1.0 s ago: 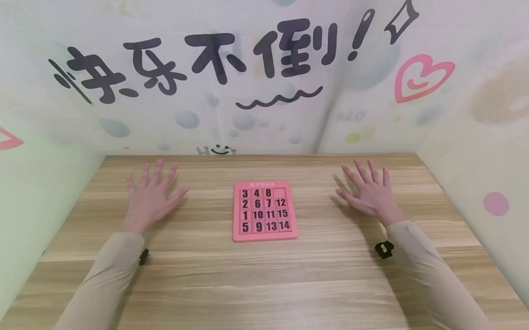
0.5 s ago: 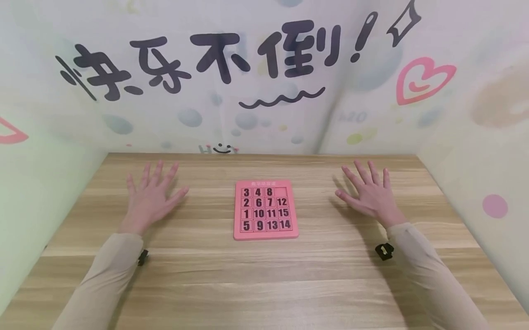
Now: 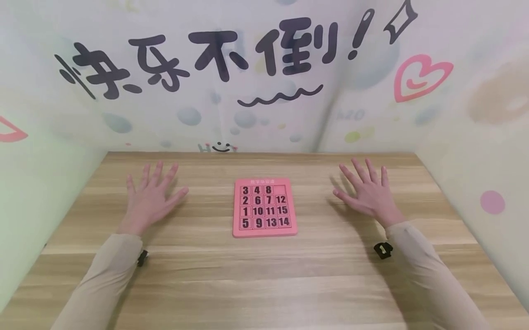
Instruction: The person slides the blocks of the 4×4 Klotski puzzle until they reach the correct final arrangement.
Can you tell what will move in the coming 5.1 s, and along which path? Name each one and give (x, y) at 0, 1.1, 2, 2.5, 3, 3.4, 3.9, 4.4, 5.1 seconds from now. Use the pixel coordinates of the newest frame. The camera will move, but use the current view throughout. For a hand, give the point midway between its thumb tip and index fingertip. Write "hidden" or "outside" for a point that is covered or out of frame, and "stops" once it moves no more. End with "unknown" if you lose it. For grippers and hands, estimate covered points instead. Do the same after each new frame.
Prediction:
pink tile number 8: (269, 190) (269, 190) (269, 190) (269, 190) (269, 194) (270, 194) (271, 193) (277, 193) (281, 193)
left hand: (181, 177) (210, 187) (238, 208) (238, 215) stops
right hand: (337, 179) (316, 182) (292, 203) (278, 205) (274, 204) (276, 204) (277, 204) (282, 204) (287, 203)

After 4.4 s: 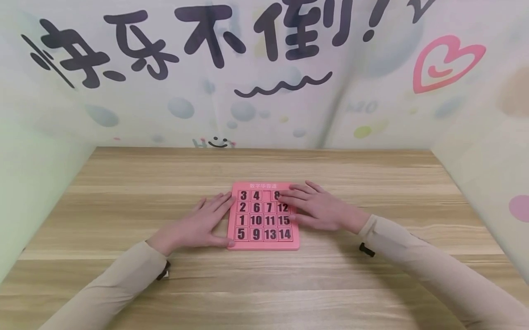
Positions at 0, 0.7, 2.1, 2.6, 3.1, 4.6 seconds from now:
right hand: (284, 207) (289, 207) (276, 200) (265, 203) (262, 204) (273, 206)

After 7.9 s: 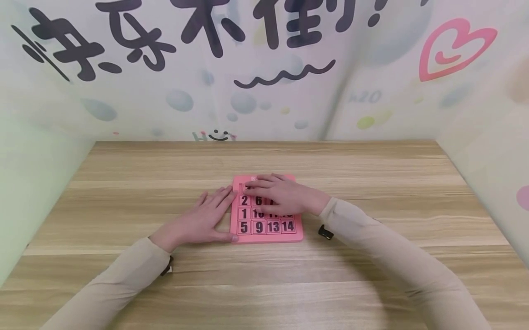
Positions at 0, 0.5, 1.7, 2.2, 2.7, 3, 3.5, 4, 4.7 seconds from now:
pink tile number 3: (248, 189) (251, 189) (258, 189) stops
right hand: (249, 199) (251, 200) (260, 202) (261, 202) (256, 203) (253, 209) (250, 214) (249, 212) (249, 208)

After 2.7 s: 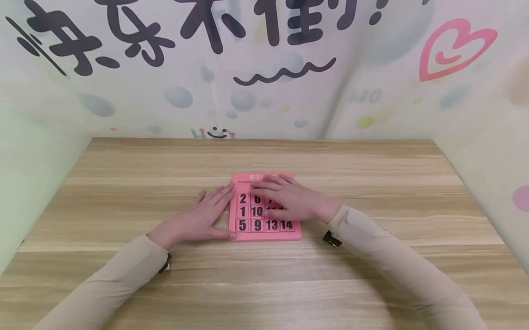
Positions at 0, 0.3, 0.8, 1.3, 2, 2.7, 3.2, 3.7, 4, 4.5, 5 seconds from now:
pink tile number 2: (243, 198) (243, 198) (244, 199) (244, 197) (244, 193) (243, 186) stops
right hand: (255, 202) (251, 207) (248, 213) (248, 210) (248, 206) (248, 198) (249, 199) (253, 213) (254, 219) unknown

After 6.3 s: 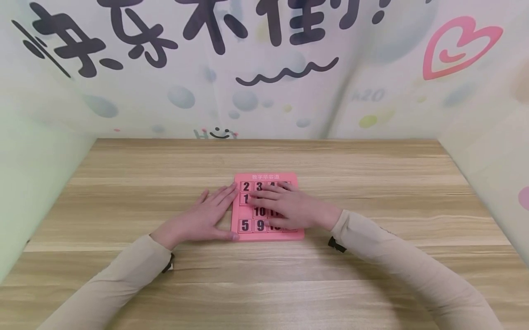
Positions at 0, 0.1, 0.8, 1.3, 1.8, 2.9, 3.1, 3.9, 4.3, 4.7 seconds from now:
pink tile number 5: (246, 225) (246, 225) (246, 225) (246, 225) (245, 225) (245, 212) stops

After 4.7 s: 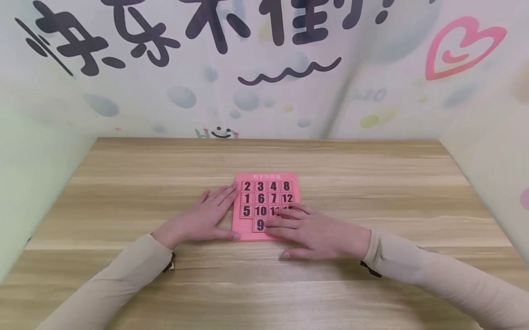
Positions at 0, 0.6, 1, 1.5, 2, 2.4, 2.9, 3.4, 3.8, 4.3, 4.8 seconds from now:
pink tile number 9: (260, 225) (260, 224) (255, 225) (247, 225) stops
pink tile number 13: (276, 226) (276, 226) (276, 226) (276, 226) (276, 226) (276, 226) (276, 226) (275, 224) (273, 224) (271, 224) (261, 224)
right hand: (272, 242) (273, 241) (269, 241) (261, 242) (259, 240) (265, 233) (276, 232) (285, 236) unknown

